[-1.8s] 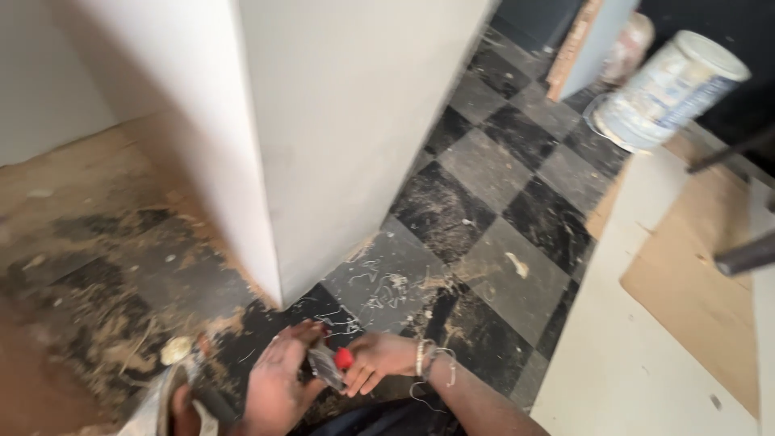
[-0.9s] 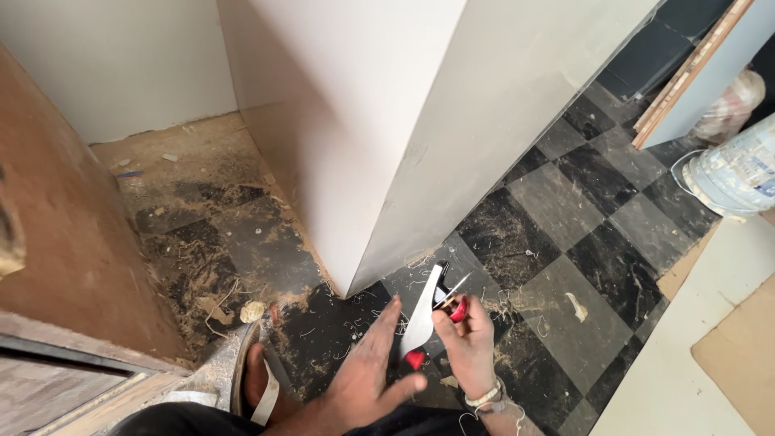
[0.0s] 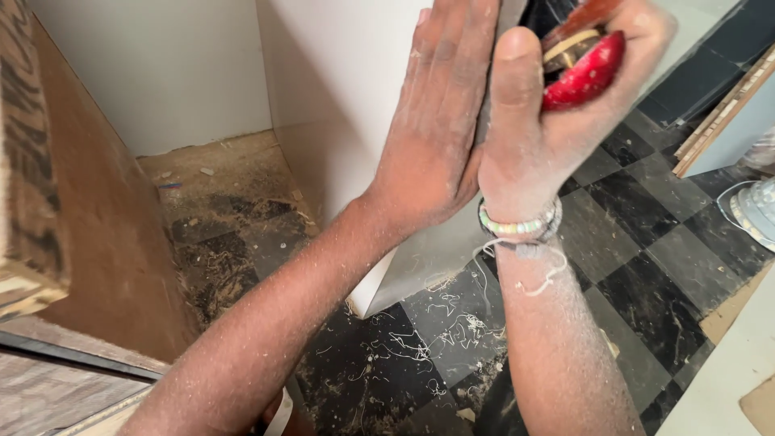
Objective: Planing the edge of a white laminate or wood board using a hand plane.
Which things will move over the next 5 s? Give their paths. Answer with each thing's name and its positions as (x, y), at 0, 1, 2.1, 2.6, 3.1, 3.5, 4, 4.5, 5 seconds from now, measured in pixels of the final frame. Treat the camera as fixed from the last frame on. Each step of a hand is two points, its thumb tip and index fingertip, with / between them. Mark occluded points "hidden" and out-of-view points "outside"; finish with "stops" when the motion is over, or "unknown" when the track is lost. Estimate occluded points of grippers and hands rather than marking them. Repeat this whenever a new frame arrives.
metal hand plane with red knob: (551, 55) (429, 196) (496, 114) (397, 271) (452, 183) (393, 280) (440, 189) (403, 254) (411, 249)
left hand: (501, 118)/(470, 14) (415, 210)/(388, 157) (455, 158)/(424, 82) (375, 279)/(363, 237) (429, 205)/(401, 152) (366, 294)/(350, 245) (423, 210)/(394, 157) (386, 263)/(362, 216) (393, 250)/(375, 212)
right hand: (514, 57)/(576, 35) (414, 192)/(447, 185) (448, 146)/(495, 129) (382, 276)/(411, 261) (427, 193)/(478, 166) (377, 285)/(405, 267) (415, 203)/(459, 175) (385, 257)/(415, 240) (392, 254)/(423, 239)

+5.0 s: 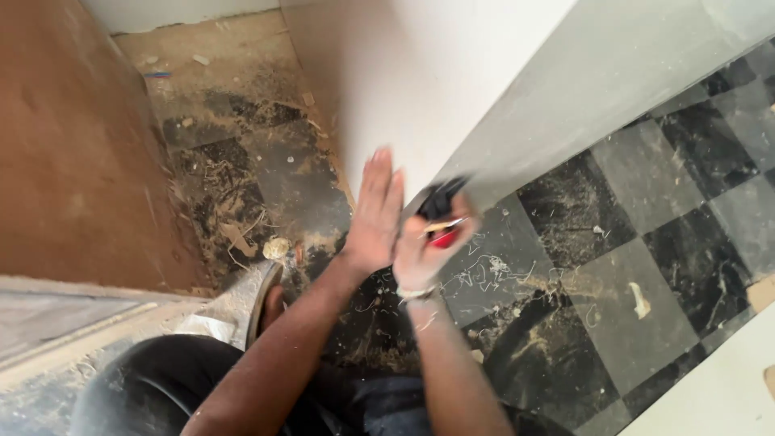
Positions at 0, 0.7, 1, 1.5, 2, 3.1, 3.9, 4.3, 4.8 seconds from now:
metal hand plane with red knob: (438, 216) (541, 98) (407, 221) (562, 44) (405, 221) (442, 148) (412, 199) (524, 74) (459, 158)
left hand: (417, 214)/(399, 168) (495, 155)/(454, 54) (384, 229)/(368, 183) (481, 141)/(425, 7) (380, 235)/(362, 190) (417, 173)/(385, 110) (391, 205)/(372, 151) (486, 127)/(447, 24) (434, 179)/(400, 108)
right hand: (415, 220)/(453, 202) (494, 117)/(569, 85) (382, 234)/(418, 214) (509, 78)/(590, 42) (386, 237)/(417, 221) (416, 162)/(460, 140) (391, 202)/(427, 183) (479, 93)/(563, 67) (431, 163)/(479, 143)

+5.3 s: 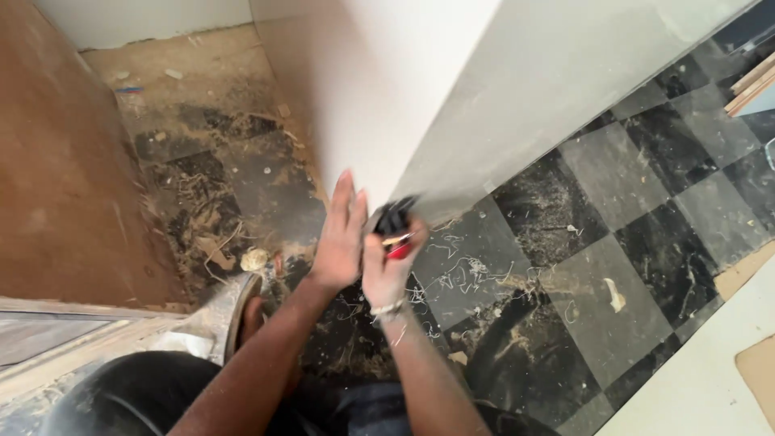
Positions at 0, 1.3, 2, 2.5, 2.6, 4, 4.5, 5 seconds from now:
metal hand plane with red knob: (394, 226) (385, 273) (382, 292) (392, 282) (389, 282) (387, 285) (394, 307) (385, 297)
left hand: (377, 222)/(364, 183) (378, 283)/(375, 289) (373, 291)/(384, 316) (388, 311)/(368, 293) (385, 311)/(366, 282) (379, 314)/(365, 277) (377, 295)/(387, 318) (362, 282)/(386, 311)
right hand: (374, 227)/(425, 208) (422, 262)/(396, 259) (387, 311)/(384, 311) (403, 311)/(422, 266) (400, 311)/(420, 263) (413, 278)/(415, 281) (422, 276)/(426, 276) (404, 301)/(409, 267)

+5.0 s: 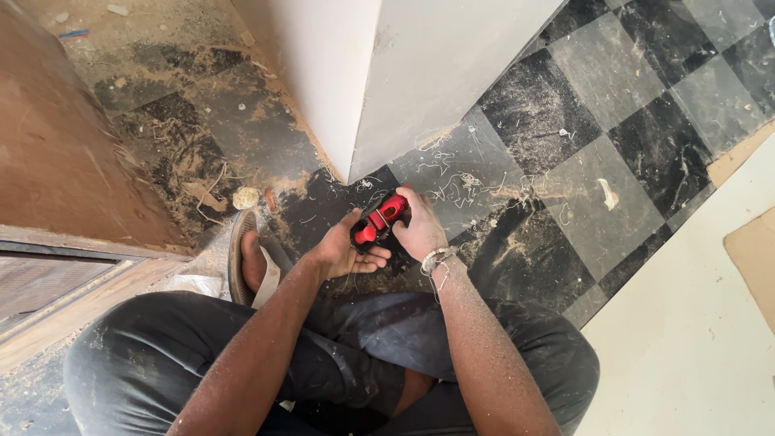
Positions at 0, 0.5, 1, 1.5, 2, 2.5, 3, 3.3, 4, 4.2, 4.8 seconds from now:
metal hand plane with red knob: (380, 222) (383, 214) (369, 210) (384, 194) (364, 187) (390, 202) (388, 201) (387, 201) (387, 198) (384, 195) (367, 163)
left hand: (355, 209)/(383, 236) (383, 225)/(369, 237) (369, 216)/(348, 217) (375, 199)/(364, 189) (319, 176)/(317, 184) (360, 177)/(344, 178) (356, 168)/(349, 170) (360, 160)/(347, 160) (350, 154)/(353, 167) (356, 153)/(348, 163) (349, 164)/(317, 128)
right hand: (399, 223)/(401, 188) (397, 234)/(401, 190) (371, 232)/(394, 182) (369, 219)/(384, 210) (344, 195)/(358, 184) (387, 201)/(384, 200) (381, 201)/(379, 203) (379, 201)/(377, 203) (377, 199)/(376, 203) (372, 199)/(374, 199) (346, 174)/(376, 160)

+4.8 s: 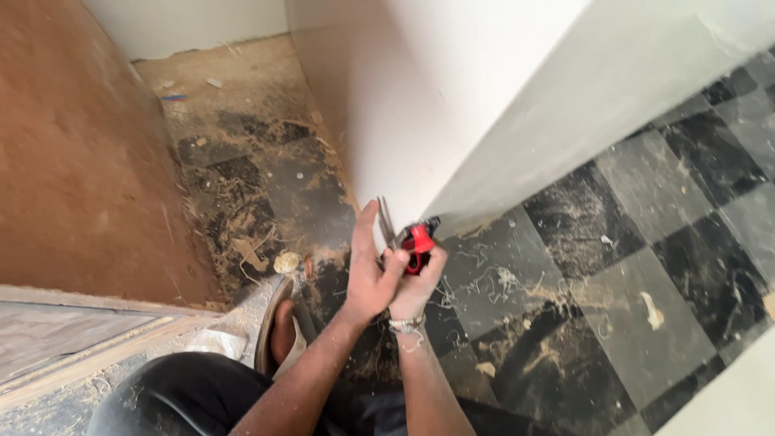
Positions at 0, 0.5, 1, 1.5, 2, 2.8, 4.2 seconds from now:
metal hand plane with red knob: (413, 245) (411, 241) (472, 165) (414, 241) (606, 9) outside outside
left hand: (398, 248)/(373, 208) (400, 233)/(392, 203) (459, 145)/(449, 106) (409, 231)/(397, 223) outside outside outside
right hand: (388, 249)/(420, 239) (393, 243)/(410, 245) (443, 175)/(473, 172) (390, 242)/(418, 234) (498, 87)/(578, 72) (537, 36)/(645, 23) (549, 29)/(633, 28)

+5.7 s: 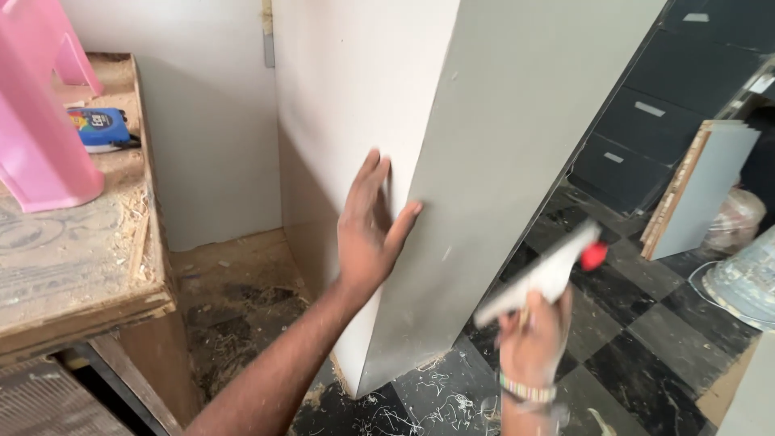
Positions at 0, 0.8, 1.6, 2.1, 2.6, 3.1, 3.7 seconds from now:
metal hand plane with red knob: (542, 279) (522, 321) (520, 321) (507, 319) (478, 336) (481, 345) (469, 355)
left hand: (419, 207)/(382, 158) (410, 240)/(400, 247) (398, 279)/(378, 283) (377, 349)/(369, 350) (390, 375)/(375, 381) (392, 383)/(375, 386) (388, 396)/(374, 393)
right hand: (535, 292)/(546, 270) (522, 327)/(526, 332) (521, 326)/(524, 334) (509, 326)/(516, 331) (486, 338)/(475, 338) (499, 341)/(480, 338) (488, 348)/(469, 351)

